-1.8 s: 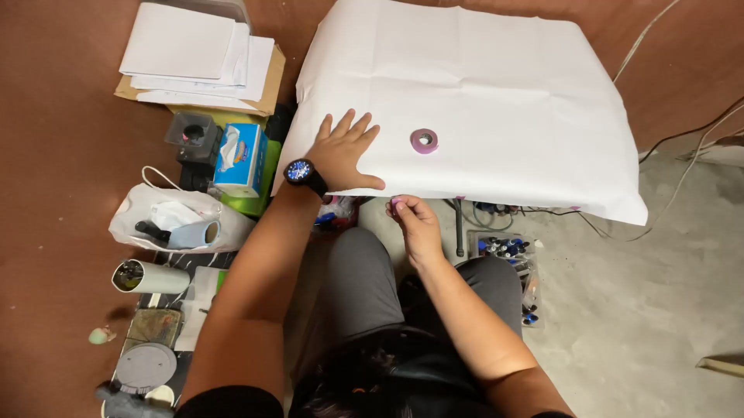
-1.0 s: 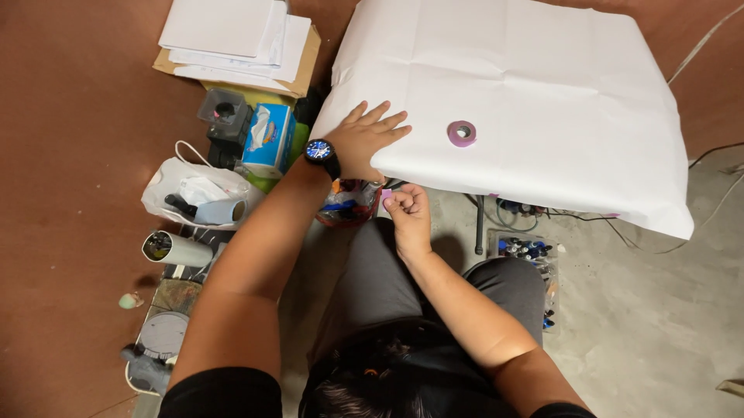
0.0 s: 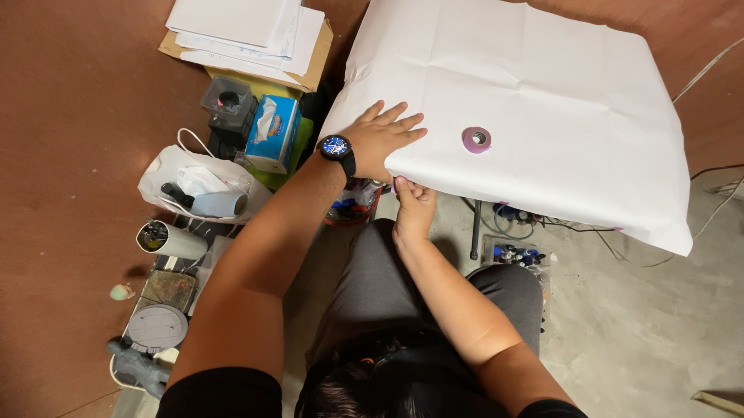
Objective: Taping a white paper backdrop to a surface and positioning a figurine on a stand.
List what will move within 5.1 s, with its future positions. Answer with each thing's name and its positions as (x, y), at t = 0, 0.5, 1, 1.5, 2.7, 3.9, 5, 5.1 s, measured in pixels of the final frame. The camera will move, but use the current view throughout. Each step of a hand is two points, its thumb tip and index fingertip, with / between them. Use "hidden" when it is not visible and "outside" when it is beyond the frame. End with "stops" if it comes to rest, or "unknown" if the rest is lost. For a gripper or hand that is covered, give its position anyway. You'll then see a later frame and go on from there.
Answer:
purple tape roll: (477, 139) (477, 139) (477, 139) (477, 139) (477, 139) (512, 183) (504, 245) (498, 242)
left hand: (390, 184)/(423, 134) (401, 193)/(423, 133) (400, 182)/(424, 132) (395, 168)/(422, 128) (402, 156)/(420, 134) (507, 195)/(506, 191) (509, 263)/(490, 255) (505, 259)/(486, 252)
right hand: (397, 169)/(414, 172) (396, 174)/(411, 166) (426, 188)/(417, 172) (456, 232)/(456, 216) (570, 224)/(607, 210) (536, 233)/(545, 221) (497, 261)/(510, 241) (494, 258)/(499, 250)

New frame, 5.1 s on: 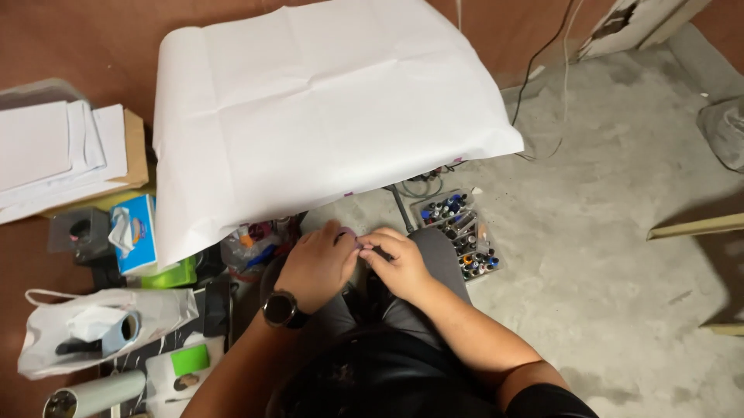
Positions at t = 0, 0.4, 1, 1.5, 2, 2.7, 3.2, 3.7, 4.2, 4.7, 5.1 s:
purple tape roll: (349, 238) (354, 246) (274, 177) (260, 161) stops
piece of purple tape: hidden hidden (484, 182) (519, 137) (489, 130) (529, 151) (520, 143) (511, 122) (506, 136) (508, 146) (513, 134)
left hand: (357, 251)/(343, 253) (361, 256)/(346, 259) (284, 186)/(273, 186) (474, 164)/(467, 123) (479, 149)/(483, 107) (479, 149)/(484, 110) (484, 151)/(485, 110) (475, 163)/(484, 127) (471, 162)/(485, 114) (484, 142)/(481, 127) (471, 133)/(482, 127)
right hand: (359, 251)/(359, 242) (362, 251)/(365, 251) (479, 193)/(485, 176) (501, 138)/(522, 136) (474, 127)/(485, 125) (505, 145)/(538, 151) (491, 147)/(528, 144) (488, 149)/(523, 117) (471, 154)/(514, 132) (481, 158)/(516, 141) (475, 148)/(522, 129)

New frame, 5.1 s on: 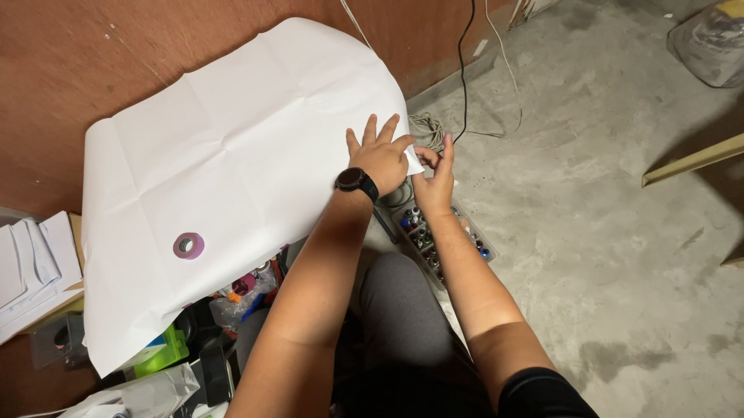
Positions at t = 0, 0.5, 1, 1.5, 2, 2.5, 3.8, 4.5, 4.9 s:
piece of purple tape: (446, 139) (433, 146) (426, 80) (400, 87) (404, 74) (385, 87) (386, 88) hidden hidden
left hand: (399, 154)/(412, 142) (400, 138)/(403, 126) (401, 130)/(404, 118) (384, 90)/(379, 81) (384, 96)/(381, 91) (387, 95)/(387, 95) (384, 96)/(386, 94) (385, 99)/(386, 95) (385, 95)/(381, 84)
right hand: (414, 163)/(453, 133) (421, 172)/(435, 142) (404, 83)/(425, 73) (383, 100)/(401, 88) (407, 71)/(405, 66) (377, 79)/(377, 82) (390, 82)/(386, 81) (382, 66)/(370, 79) (423, 84)/(418, 85)

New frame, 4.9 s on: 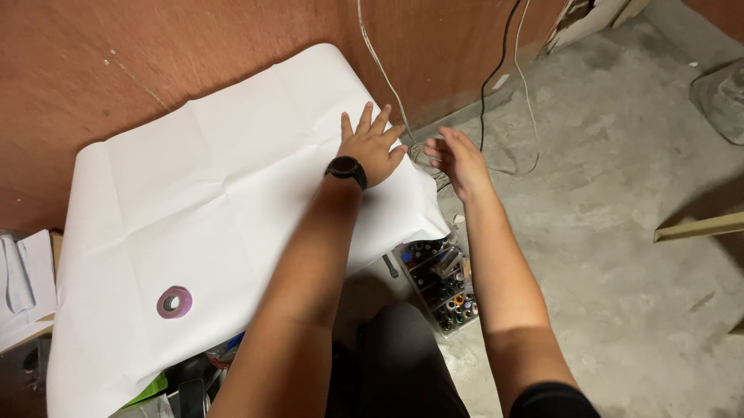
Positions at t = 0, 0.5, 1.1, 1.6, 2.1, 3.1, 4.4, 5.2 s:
purple tape roll: (174, 302) (174, 302) (174, 302) (184, 329) (209, 380) (236, 377) (239, 383) (255, 371)
left hand: (406, 144)/(402, 130) (408, 284)/(419, 254) outside (195, 341)/(186, 330) (218, 398)/(210, 388) (244, 392)/(233, 386) (256, 391)/(247, 382) (269, 391)/(257, 373)
right hand: (446, 132)/(440, 129) (445, 319)/(444, 312) (332, 328)/(330, 322) (245, 336)/(238, 323) (236, 379)/(235, 361) (269, 368)/(268, 368) (252, 387)/(256, 379) (271, 367)/(280, 364)

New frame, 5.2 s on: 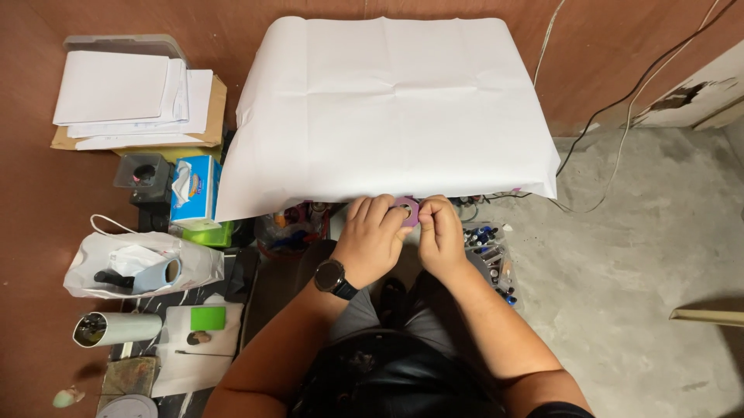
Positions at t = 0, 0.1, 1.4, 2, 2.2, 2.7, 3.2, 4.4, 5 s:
purple tape roll: (406, 211) (405, 210) (384, 223) (373, 140) stops
large white paper sheet: (392, 111) (392, 111) (392, 111) (392, 111) (392, 111) (392, 111) (401, 103) (393, 103) (423, 105)
piece of purple tape: hidden hidden hidden (409, 186) (395, 179) (248, 88) (255, 93) hidden hidden
left hand: (413, 229)/(402, 216) (410, 225)/(397, 212) (383, 226)/(379, 231) (396, 178)/(397, 179) (393, 183)/(396, 186) (236, 87)/(243, 89) (248, 90)/(250, 100) (274, 95)/(285, 98) (306, 106)/(316, 109)
right hand: (424, 210)/(422, 216) (420, 215)/(419, 222) (396, 262)/(394, 259) (442, 206)/(419, 173) (418, 212)/(402, 173) (420, 231)/(418, 220) (328, 181)/(321, 163) (271, 134)/(269, 115) (272, 134)/(269, 114)

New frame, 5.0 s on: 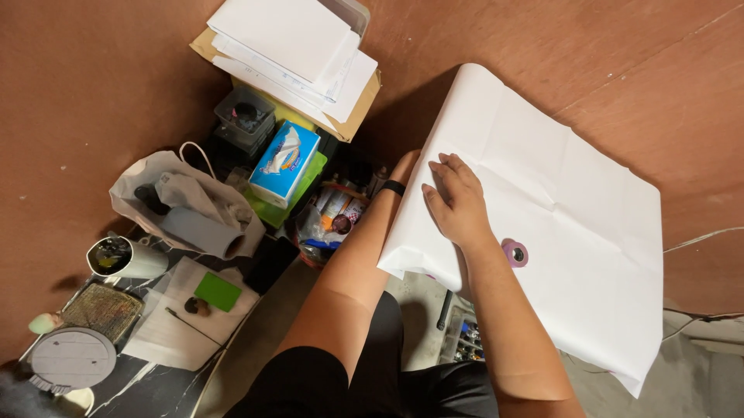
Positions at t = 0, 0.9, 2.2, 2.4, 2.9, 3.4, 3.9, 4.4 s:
purple tape roll: (515, 253) (515, 253) (515, 253) (515, 253) (513, 252) (516, 281) (506, 277) (515, 298)
large white paper sheet: (537, 218) (538, 217) (552, 229) stops
left hand: (431, 149)/(435, 155) (421, 143)/(426, 153) (404, 142)/(395, 134) (433, 177)/(434, 167) (510, 261)/(515, 258) (535, 303)/(519, 291) (520, 303)/(506, 292) (527, 320)/(509, 305)
right hand: (425, 188)/(433, 167) (425, 181)/(433, 160) (424, 182)/(430, 162) (460, 184)/(463, 167) (522, 276)/(530, 266) (536, 287)/(531, 291) (570, 329)/(611, 314) (520, 322)/(521, 320)

